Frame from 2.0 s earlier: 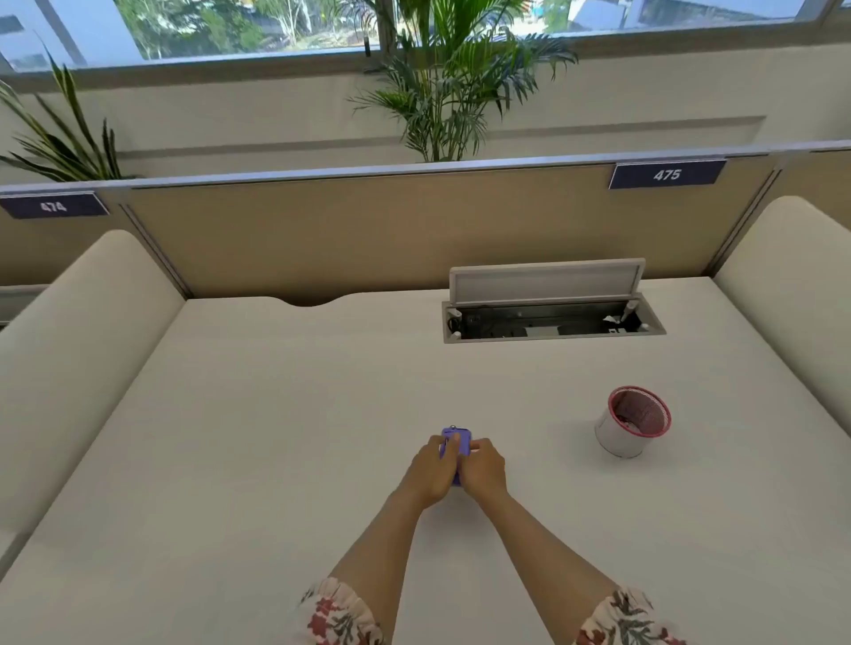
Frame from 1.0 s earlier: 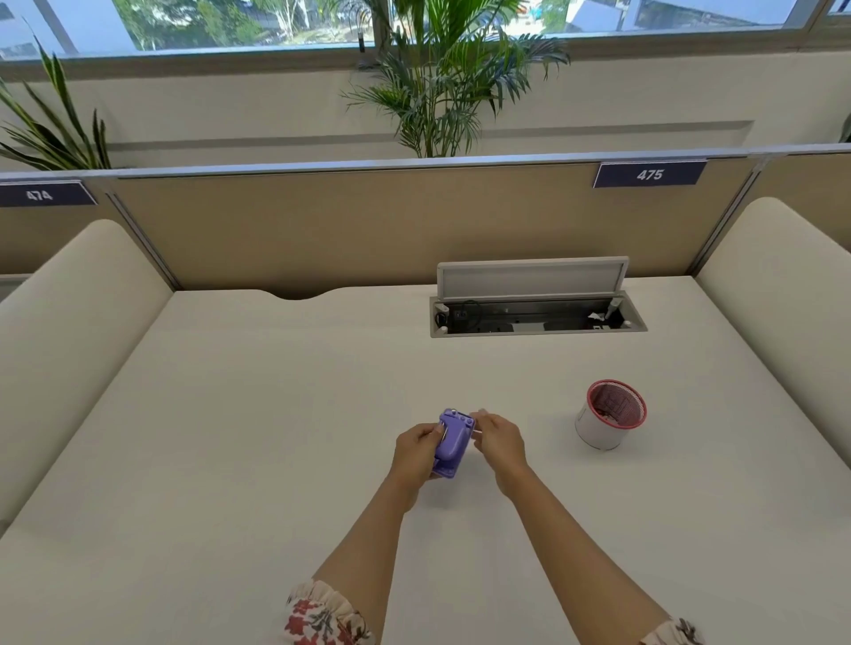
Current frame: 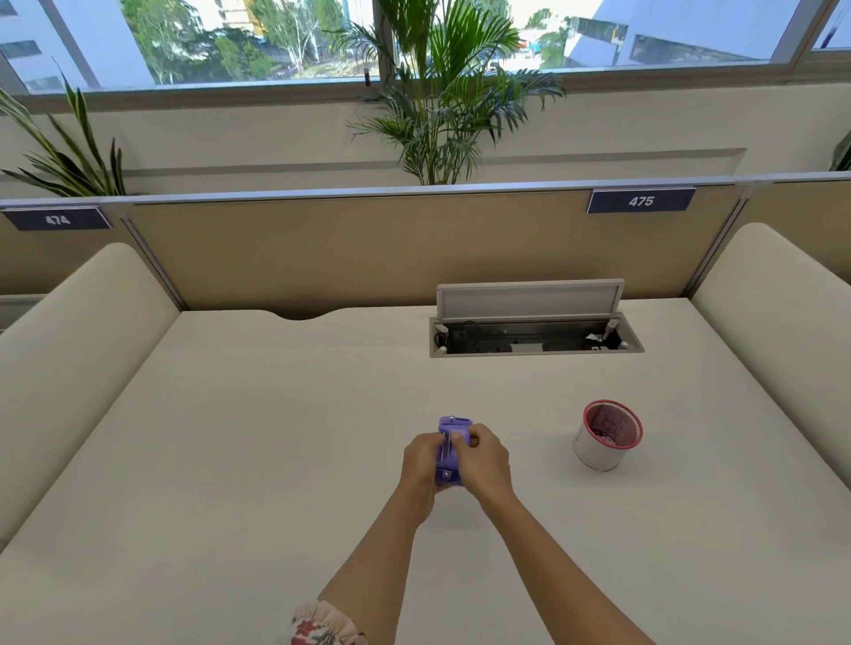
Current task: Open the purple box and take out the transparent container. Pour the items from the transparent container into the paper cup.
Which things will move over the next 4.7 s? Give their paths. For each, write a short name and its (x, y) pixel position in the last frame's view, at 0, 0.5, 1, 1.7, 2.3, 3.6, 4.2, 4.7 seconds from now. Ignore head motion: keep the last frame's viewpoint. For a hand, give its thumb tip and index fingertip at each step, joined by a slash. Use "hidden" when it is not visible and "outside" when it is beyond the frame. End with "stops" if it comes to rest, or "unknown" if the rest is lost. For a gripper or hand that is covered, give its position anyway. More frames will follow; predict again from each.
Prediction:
purple hole punch box: (452, 450) (440, 459) (450, 445) (453, 444) (459, 443) (495, 469) (511, 460) (511, 460)
transparent plastic tray: hidden hidden hidden hidden (438, 461) (433, 446) (475, 447) (529, 429)
left hand: (444, 444)/(458, 442) (417, 429)/(443, 442) (432, 445)/(457, 443) (433, 447)/(460, 442) (427, 453)/(452, 452) (414, 449)/(428, 451) (457, 442)/(474, 451) (491, 434)/(516, 451)
right hand: (457, 434)/(454, 437) (446, 441)/(441, 445) (459, 428)/(454, 439) (465, 423)/(455, 432) (479, 427)/(468, 430) (486, 458)/(494, 464) (506, 417)/(498, 426) (564, 414)/(556, 412)

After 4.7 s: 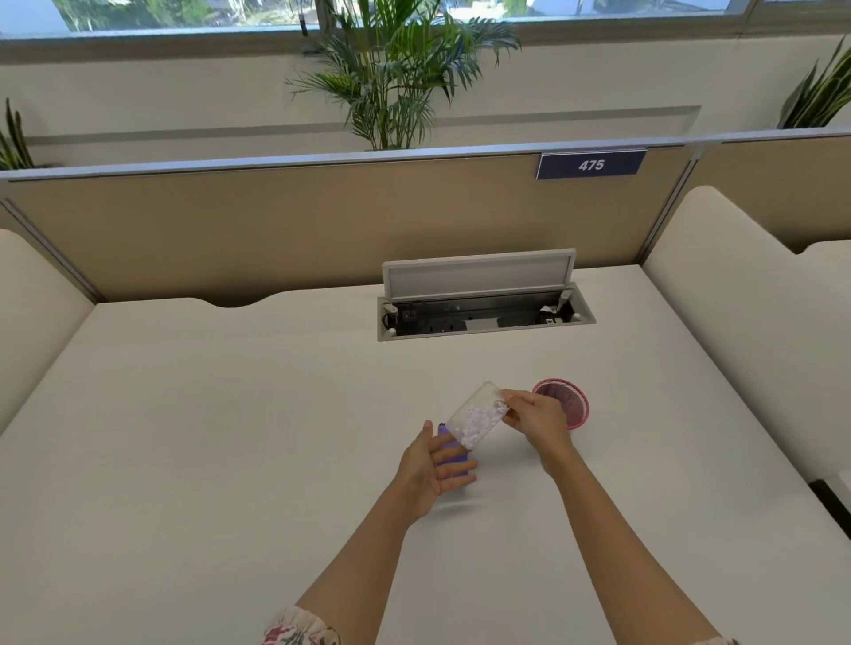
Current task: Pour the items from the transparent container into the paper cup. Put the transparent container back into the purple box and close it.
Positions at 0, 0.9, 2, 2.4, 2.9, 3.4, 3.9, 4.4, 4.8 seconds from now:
transparent plastic tray: (476, 415) (571, 400) (567, 402) (574, 404) (530, 388) (404, 409) (336, 429) (333, 439) (342, 439)
left hand: (436, 424)/(463, 440) (549, 452)/(547, 407) (551, 457)/(549, 410) (555, 458)/(549, 407) (513, 427)/(488, 395) (388, 408)/(396, 417) (324, 430)/(334, 440) (323, 437)/(331, 443) (331, 437)/(340, 442)
right hand: (511, 398)/(503, 395) (596, 393)/(592, 381) (591, 415)/(590, 405) (603, 409)/(602, 400) (556, 404)/(559, 398) (445, 427)/(444, 422) (411, 463)/(413, 454) (428, 483)/(422, 480) (430, 476)/(426, 478)

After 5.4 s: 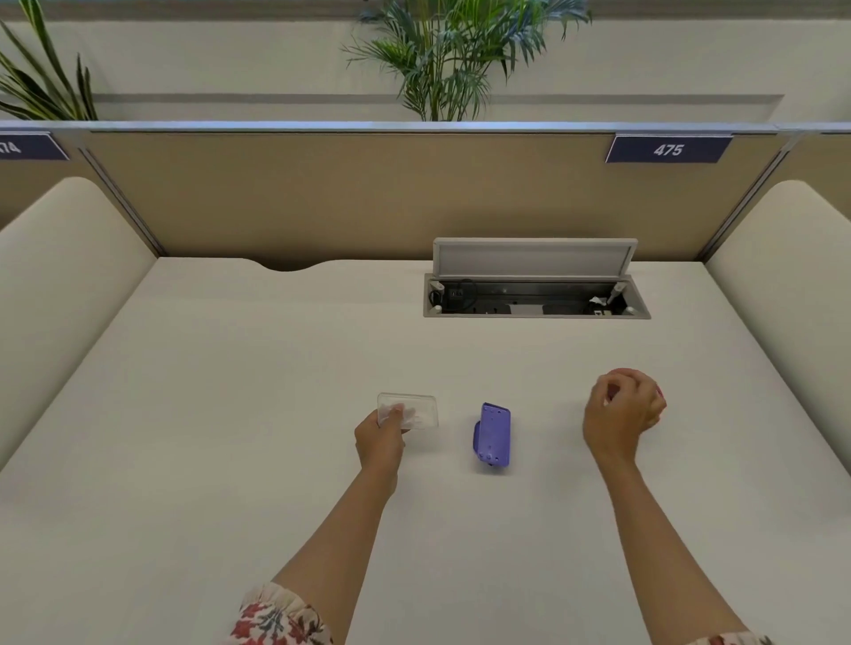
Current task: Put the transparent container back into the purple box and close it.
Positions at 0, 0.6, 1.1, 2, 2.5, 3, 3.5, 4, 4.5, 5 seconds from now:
purple hole punch box: (492, 435) (492, 435) (492, 435) (485, 424) (454, 422) (440, 453) (441, 462) (447, 463) (454, 459) (450, 445)
transparent plastic tray: (407, 410) (415, 406) (416, 407) (407, 418) (426, 434) hidden hidden hidden hidden hidden
left hand: (399, 408)/(405, 412) (405, 403)/(411, 407) (408, 403)/(412, 407) (396, 408)/(401, 411) (403, 404)/(441, 408) (411, 412)/(458, 426) (416, 414)/(462, 432) (432, 431)/(461, 435) (434, 427)/(455, 431) (428, 417)/(452, 416)
right hand: (610, 384)/(601, 387) (621, 391)/(625, 392) (616, 394)/(634, 389) (477, 429)/(498, 415) (464, 406)/(452, 410) (450, 429)/(444, 410) (445, 440)/(449, 415) (452, 441)/(454, 425) (464, 446)/(465, 425) (469, 461)/(460, 446)

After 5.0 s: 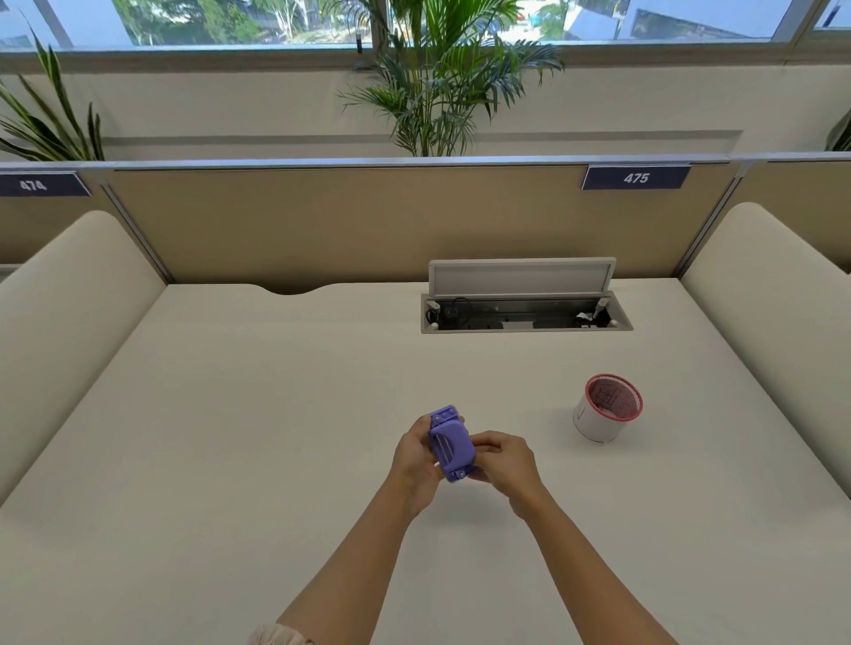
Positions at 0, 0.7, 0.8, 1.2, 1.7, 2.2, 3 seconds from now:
purple hole punch box: (451, 443) (468, 420) (467, 419) (449, 418) (411, 381) (384, 358) (384, 352)
left hand: (430, 420)/(452, 419) (450, 443)/(456, 428) (449, 441)/(455, 426) (423, 434)/(437, 420) (379, 394)/(385, 388) (366, 367)/(372, 352) (381, 372)/(366, 342)
right hand: (469, 459)/(460, 445) (468, 446)/(472, 423) (467, 446)/(473, 422) (438, 434)/(463, 398) (414, 394)/(434, 375) (396, 371)/(404, 355) (401, 365)/(413, 335)

